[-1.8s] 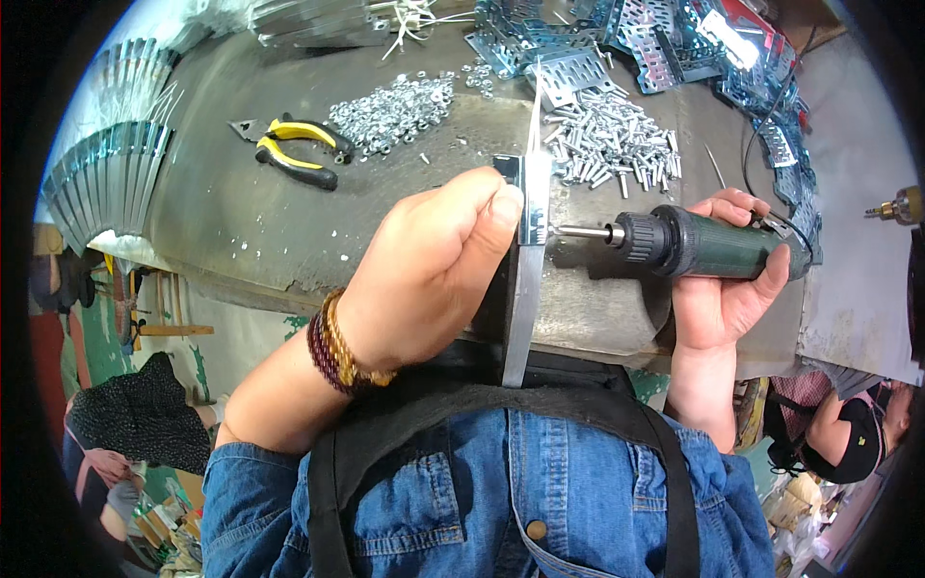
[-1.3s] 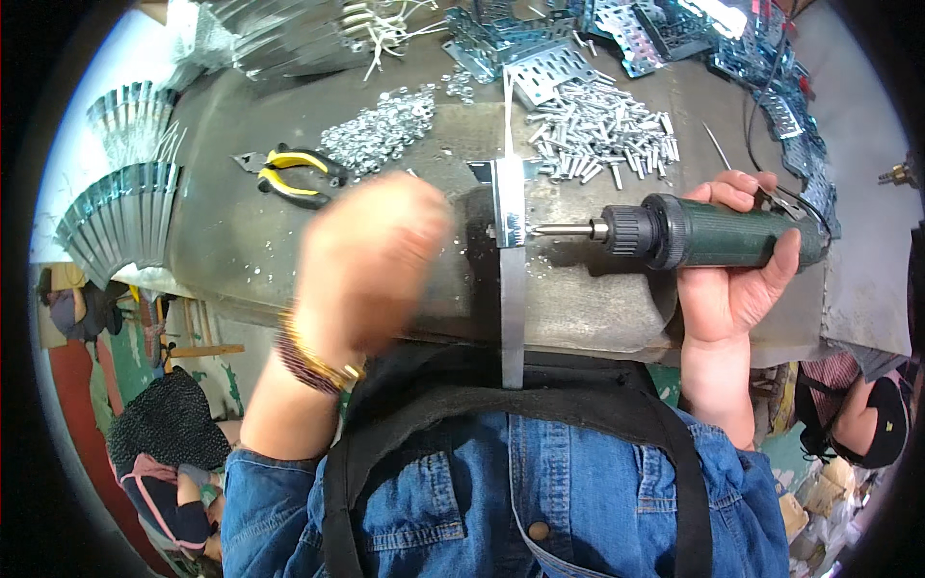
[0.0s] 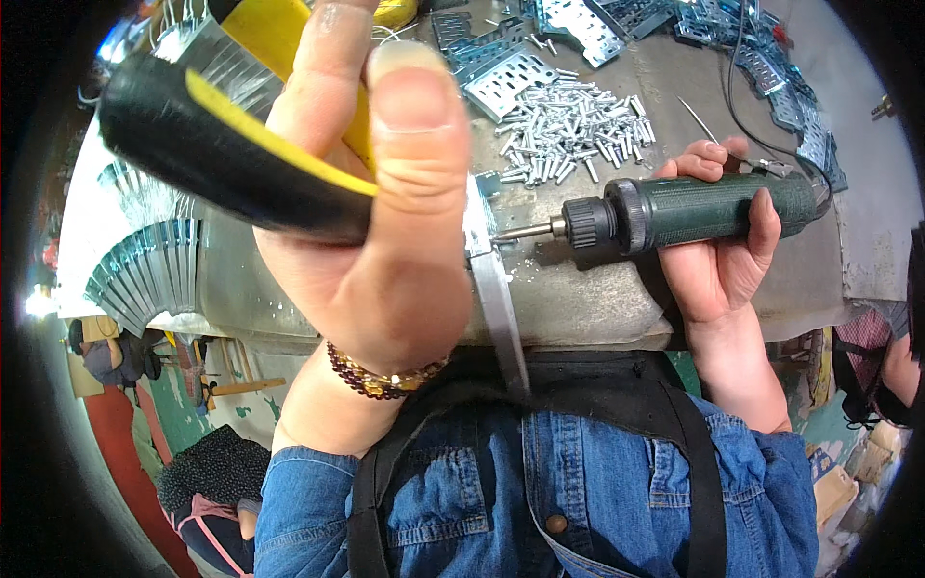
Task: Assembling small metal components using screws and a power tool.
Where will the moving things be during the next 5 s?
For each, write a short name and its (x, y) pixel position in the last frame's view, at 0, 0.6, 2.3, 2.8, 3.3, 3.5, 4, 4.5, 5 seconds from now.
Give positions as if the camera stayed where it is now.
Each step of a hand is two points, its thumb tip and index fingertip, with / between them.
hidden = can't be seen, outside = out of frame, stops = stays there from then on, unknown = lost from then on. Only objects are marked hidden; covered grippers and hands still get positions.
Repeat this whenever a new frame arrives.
green electric screwdriver: (672, 211) (667, 228) (674, 231) (664, 227) (668, 225) (670, 222) (683, 219) stops
yellow and black pliers: (275, 152) (177, 196) (248, 243) stops
left hand: (358, 65)/(348, 3) (214, 177)/(174, 145) (503, 309)/(441, 183) (506, 310)/(441, 181) (469, 283)/(425, 189) (362, 207)/(360, 195) (458, 253)/(450, 241) (471, 264)/(460, 254) (465, 260)/(458, 246)
right hand: (776, 208)/(746, 150) (789, 262)/(760, 144) (758, 219)/(745, 187) (749, 211)/(732, 179) (752, 204)/(723, 160) (750, 204)/(720, 158) (757, 201)/(728, 155) unknown

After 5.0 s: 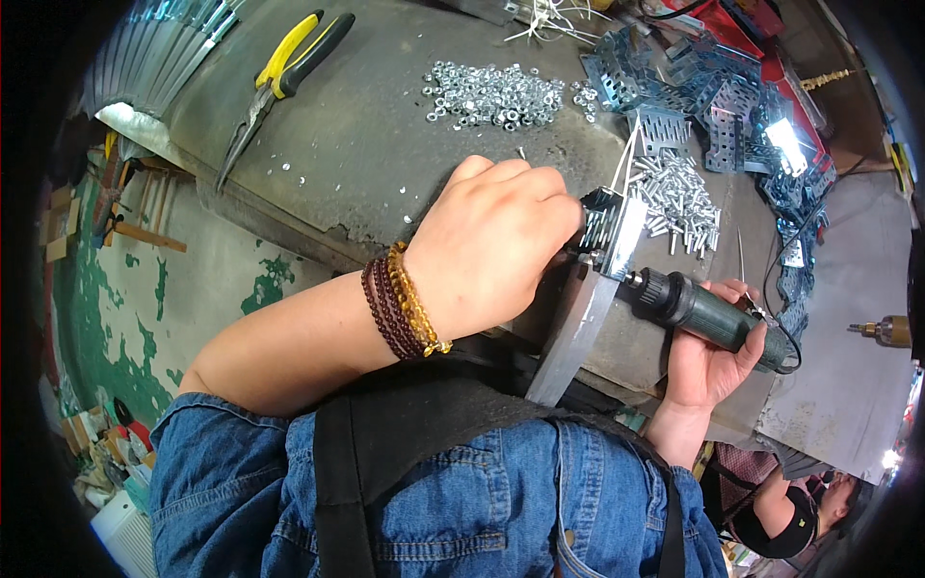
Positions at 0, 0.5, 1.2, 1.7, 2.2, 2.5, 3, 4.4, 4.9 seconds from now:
green electric screwdriver: (708, 315) (709, 316) (705, 315) (711, 316) (704, 310) (707, 309) (766, 385) hidden (779, 305)
yellow and black pliers: (282, 77) (282, 77) (314, 47) (483, 110) (591, 77) (558, 122) (482, 127) (318, 60) (318, 60)
metal heating plate with fitted bracket: (590, 292) (590, 292) (590, 292) (590, 292) (590, 292) (590, 292) (562, 285) hidden hidden
blue slotted metal bracket: hidden hidden hidden hidden hidden hidden hidden (772, 160) (641, 320)
left hand: (538, 246)/(554, 234) (529, 244)/(559, 234) (333, 50)/(304, 39) outside (694, 134)/(675, 76) (672, 135)/(676, 89) (561, 84)/(585, 63) unknown
right hand: (766, 334)/(759, 294) (766, 334)/(758, 295) (763, 334)/(757, 291) (764, 333)/(757, 291) (758, 329)/(755, 294) (760, 330)/(760, 292) (780, 450)/(820, 397) (759, 170)/(762, 169) (679, 308)/(690, 308)

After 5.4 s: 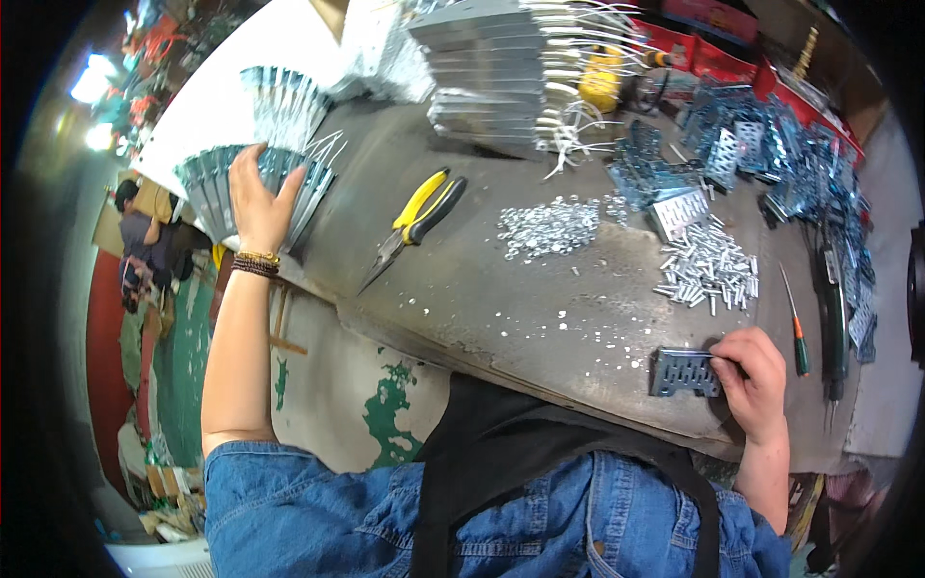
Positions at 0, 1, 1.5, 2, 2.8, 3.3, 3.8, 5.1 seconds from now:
tapered metal heating plate with white wires: hidden (636, 166) (661, 297) (640, 299) (655, 355) (640, 362) (634, 361) (637, 354)
blue slotted metal bracket: (685, 373) (688, 371) (628, 387) (622, 396) (668, 327) (654, 319) (649, 322) (653, 303)
left hand: (299, 169)/(265, 142) (642, 221)/(630, 80) (637, 242)/(681, 245) (612, 248)/(656, 251) (655, 347)/(652, 273) (648, 327)/(643, 271) (646, 329)/(644, 276) (615, 282)/(638, 267)
right hand: (717, 359)/(725, 352) (717, 361)/(726, 352) (662, 397)/(673, 387) (659, 399)/(668, 390) (716, 337)/(732, 330) (722, 311)/(720, 296) (687, 357)/(691, 343) (729, 298)/(726, 281)

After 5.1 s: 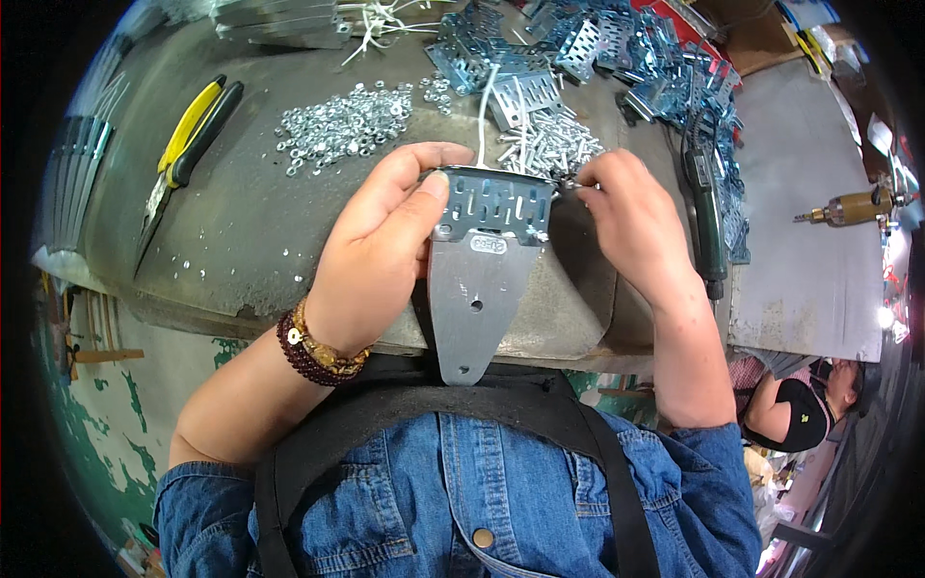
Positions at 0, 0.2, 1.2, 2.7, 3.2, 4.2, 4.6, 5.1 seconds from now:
green electric screwdriver: (705, 217) (705, 217) (707, 205) (648, 258) (639, 260) (634, 254) stops
blue slotted metal bracket: (493, 205) (498, 207) (481, 221) (465, 232) (461, 214) (461, 214) (461, 214) (469, 216)
small steel nut: hidden hidden hidden hidden hidden hidden (426, 214) (452, 244)
left hand: (437, 182)/(468, 161) (444, 183)/(474, 161) (468, 249)/(463, 164) (488, 266)/(502, 176) (421, 185)/(410, 133) (364, 140)/(368, 131) (424, 201)/(419, 192) (445, 235)/(444, 233)
right hand: (589, 195)/(585, 176) (557, 235)/(558, 210) (702, 225)/(729, 206) (722, 267)/(709, 215) (722, 275)/(703, 208) (715, 269)/(694, 202) (713, 269)/(685, 200) (713, 270)/(697, 212)

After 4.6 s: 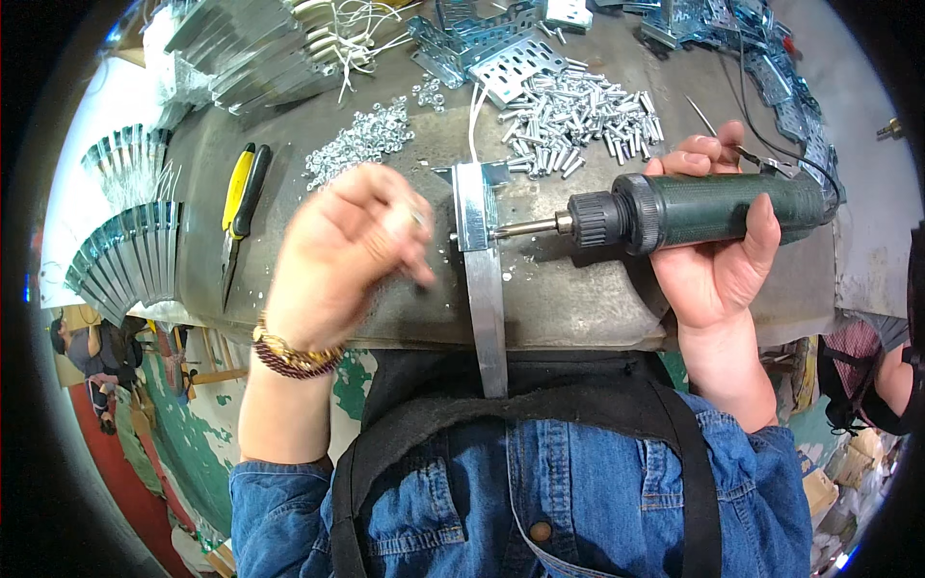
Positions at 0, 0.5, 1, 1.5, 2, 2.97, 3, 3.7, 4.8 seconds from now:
green electric screwdriver: (685, 211) (685, 210) (684, 214) (685, 215) (686, 215) (673, 213) (674, 215) (679, 234) (683, 236)
yellow and black pliers: (240, 212) (240, 212) (240, 212) (240, 212) (240, 212) (208, 156) (203, 155) (155, 200) (237, 248)
tapered metal heating plate with white wires: (481, 272) (480, 276) (480, 277) (480, 277) (480, 277) (480, 277) (480, 277) (480, 277) (466, 300)
blue slotted metal bracket: (474, 207) (471, 209) (471, 211) (471, 211) (471, 211) (471, 211) (471, 211) (471, 211) (457, 239)
small steel nut: (418, 220) (446, 244) (447, 247) hidden hidden hidden hidden hidden hidden
left hand: (409, 209)/(407, 201) (432, 238)/(440, 233) (446, 250)/(434, 231) (448, 240)/(446, 236) (368, 212)/(358, 206) (104, 141)/outside (110, 141)/outside (204, 171)/(144, 122) (497, 327)/(412, 194)
right hand: (777, 215)/(728, 127) (779, 216)/(744, 140) (782, 220)/(742, 129) (781, 228)/(745, 144) (780, 229)/(742, 134) (766, 223)/(723, 129) (767, 225)/(724, 130) (767, 312)/(760, 146) (740, 238)/(734, 170)

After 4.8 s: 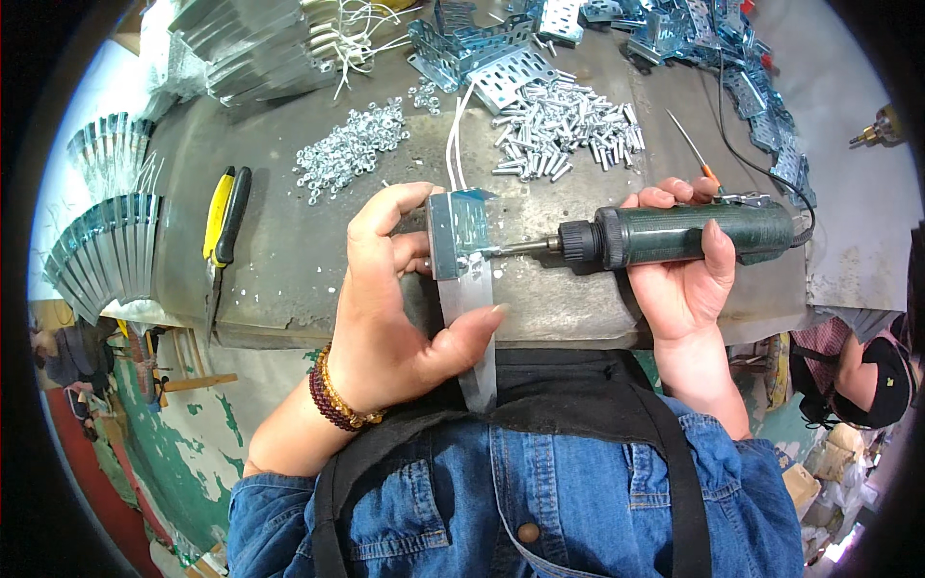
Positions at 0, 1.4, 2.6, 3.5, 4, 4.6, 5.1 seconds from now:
yellow and black pliers: (221, 238) (221, 238) (221, 238) (221, 238) (221, 238) (233, 202) (238, 200)
left hand: (494, 318)/(418, 187) (504, 310)/(424, 182) (389, 229)/(382, 221) (445, 259)/(443, 242) (435, 254)/(445, 238) (259, 200)/(232, 186) (133, 179)/(234, 89)
right hand: (718, 235)/(711, 176) (712, 236)/(703, 177) (714, 231)/(698, 165) (717, 229)/(705, 169) (717, 230)/(706, 176) (716, 227)/(695, 165) (717, 223)/(699, 163)

